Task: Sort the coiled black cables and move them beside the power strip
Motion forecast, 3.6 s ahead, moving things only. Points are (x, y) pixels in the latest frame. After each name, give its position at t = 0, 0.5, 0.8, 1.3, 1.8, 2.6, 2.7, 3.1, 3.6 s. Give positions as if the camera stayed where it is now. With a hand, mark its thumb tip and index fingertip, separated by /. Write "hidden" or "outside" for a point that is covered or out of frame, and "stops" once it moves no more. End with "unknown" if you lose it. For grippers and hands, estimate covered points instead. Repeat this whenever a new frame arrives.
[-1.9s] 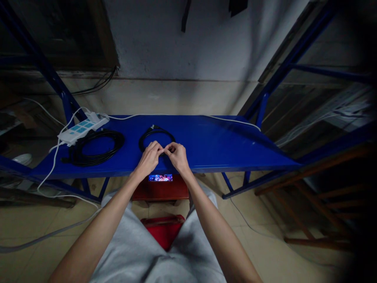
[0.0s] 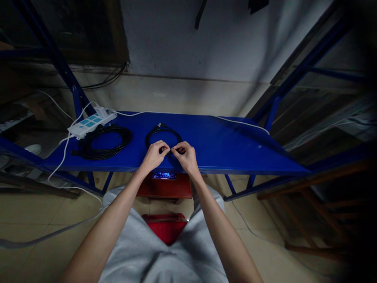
small coiled black cable: (164, 141) (164, 140) (164, 139) (163, 139) (163, 140) (164, 140) (165, 140) (166, 138) (117, 115)
left hand: (170, 149)/(170, 151) (170, 149)/(170, 152) (170, 148)/(170, 152) (170, 148)/(169, 151) (168, 148)/(168, 151) (165, 145)/(167, 144) (169, 147)/(170, 148) (171, 151)/(169, 152) (129, 132)/(125, 131)
right hand: (173, 149)/(173, 150) (172, 148)/(172, 147) (173, 148)/(171, 148) (172, 147)/(171, 148) (168, 150)/(167, 150) (173, 148)/(170, 151) (174, 148)/(171, 151) (185, 141)/(184, 136) (193, 139)/(191, 140)

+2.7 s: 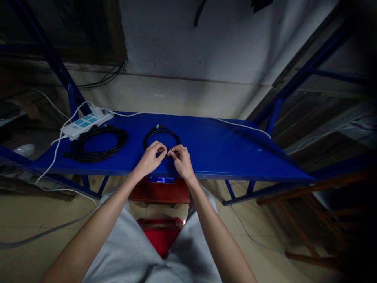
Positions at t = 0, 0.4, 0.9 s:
small coiled black cable: (162, 142) (163, 140) (110, 116)
left hand: (166, 151)/(167, 151) (169, 155)/(166, 155) (123, 134)/(119, 133)
right hand: (172, 151)/(169, 154) (184, 144)/(183, 139) (191, 142)/(189, 143)

